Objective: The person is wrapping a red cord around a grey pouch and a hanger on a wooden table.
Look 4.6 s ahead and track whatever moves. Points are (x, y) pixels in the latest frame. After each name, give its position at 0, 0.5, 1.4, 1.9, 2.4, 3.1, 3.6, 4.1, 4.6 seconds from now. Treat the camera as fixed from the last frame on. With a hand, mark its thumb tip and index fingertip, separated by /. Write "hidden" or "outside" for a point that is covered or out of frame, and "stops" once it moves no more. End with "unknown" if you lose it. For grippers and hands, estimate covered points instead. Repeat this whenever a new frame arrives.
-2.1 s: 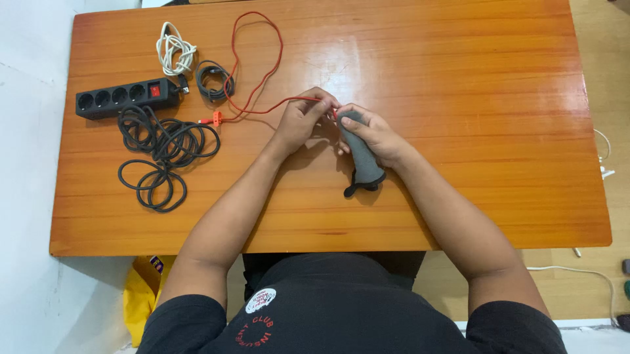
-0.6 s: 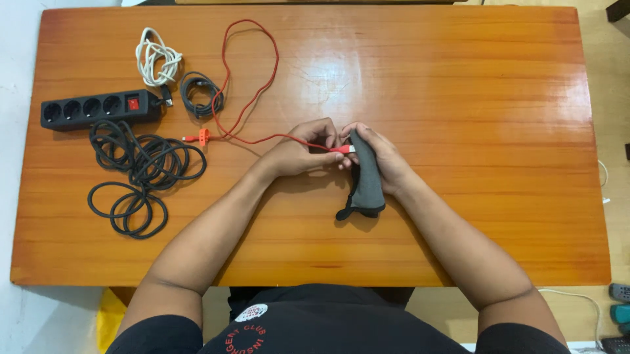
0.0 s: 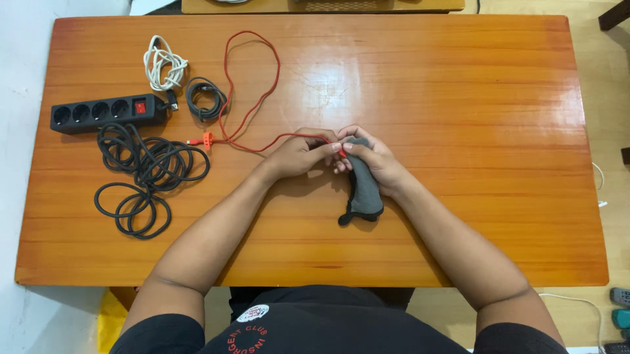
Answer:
grey cloth pouch with black trim: (363, 182) (363, 181) (343, 167) (346, 177) (354, 178) (350, 177) stops
left hand: (336, 147)/(336, 158) (333, 142)/(336, 152) (329, 131)/(330, 144) (335, 141)/(324, 157) (336, 140)/(320, 158) (331, 134)/(317, 154) (331, 133)/(319, 156) (329, 135)/(325, 149) (329, 132)/(326, 147)
right hand: (346, 145)/(338, 138) (348, 142)/(337, 138) (338, 155)/(342, 128) (338, 148)/(338, 142) (341, 147)/(350, 147) (342, 145)/(344, 144) stops

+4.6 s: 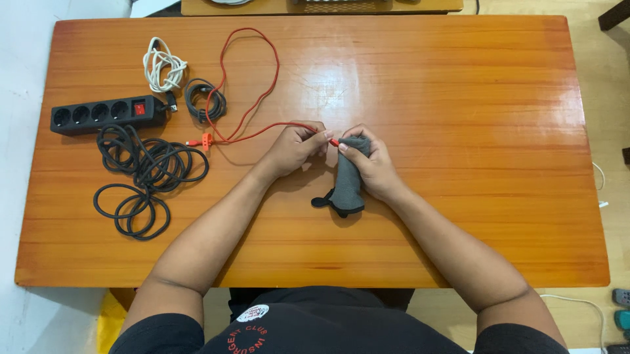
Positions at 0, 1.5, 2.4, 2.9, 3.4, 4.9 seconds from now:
left hand: (329, 133)/(325, 147) (329, 136)/(329, 147) (332, 143)/(333, 150) (334, 144)/(334, 152) (333, 144)/(333, 154) (335, 149)/(331, 163)
right hand: (341, 147)/(344, 143) (360, 132)/(354, 135) (348, 146)/(352, 140) (350, 146)/(353, 140) (356, 132)/(350, 139) (344, 149)/(344, 147)

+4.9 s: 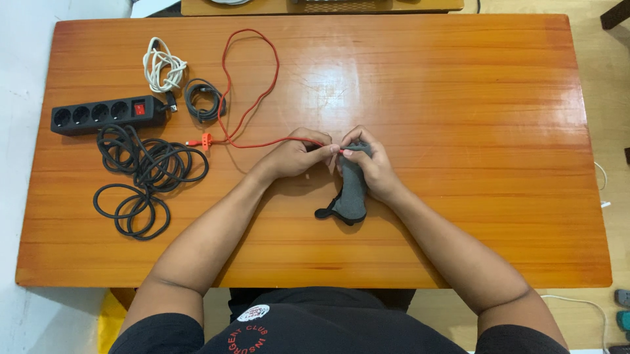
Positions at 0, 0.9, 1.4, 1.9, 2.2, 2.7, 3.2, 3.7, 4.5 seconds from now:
left hand: (336, 149)/(332, 163) (336, 152)/(333, 164) (333, 142)/(326, 157) (332, 141)/(329, 156) (333, 140)/(329, 157) (331, 140)/(326, 151) stops
right hand: (345, 149)/(345, 146) (344, 157)/(346, 156) (340, 151)/(346, 150) (339, 155)/(346, 157) (338, 156)/(346, 158) (340, 158)/(345, 157) (352, 157)/(350, 147) (356, 145)/(354, 139) (353, 144)/(353, 137)

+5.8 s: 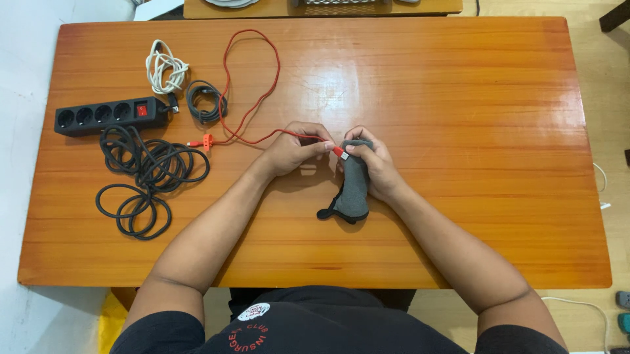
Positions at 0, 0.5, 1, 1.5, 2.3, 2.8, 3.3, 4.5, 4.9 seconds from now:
red USB cable: (262, 97) (263, 99) (261, 97) (263, 98) (261, 98) (262, 99) (258, 109) stops
grey cloth pouch with black trim: (354, 183) (352, 179) (350, 178) (348, 175) (346, 177) (350, 180) (360, 198) (343, 185) (343, 186)
right hand: (349, 147)/(348, 140) (353, 143)/(352, 139) (348, 138)/(345, 135) (355, 135)/(360, 130) (340, 142)/(342, 152) (341, 145)/(340, 159) (336, 167)/(337, 176) (330, 159)/(334, 152) (329, 160)/(333, 152)

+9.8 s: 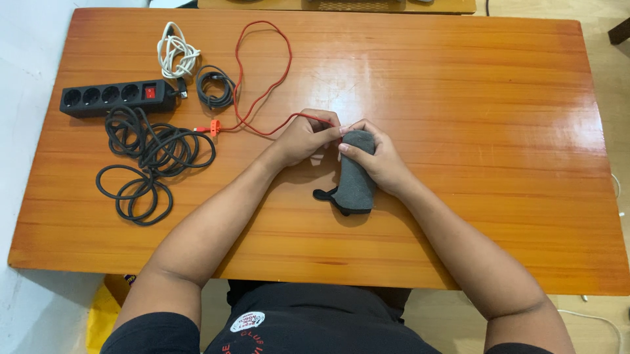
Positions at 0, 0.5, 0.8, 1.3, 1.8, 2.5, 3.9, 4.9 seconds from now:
grey cloth pouch with black trim: (356, 174) (358, 170) (358, 165) (360, 166) (358, 169) (346, 170) (343, 172) (348, 171)
left hand: (345, 131)/(337, 142) (343, 130)/(337, 136) (345, 134)/(343, 135) (342, 135)/(345, 135) (345, 137)/(348, 134) (341, 127)/(343, 127) (342, 129)/(342, 134) (341, 130)/(341, 134)
right hand: (341, 146)/(345, 137) (348, 139)/(351, 138) (355, 132)/(354, 131) (363, 123)/(362, 115) (361, 126)/(354, 131) (347, 139)/(348, 153) (340, 151)/(342, 151) (347, 146)/(351, 151)

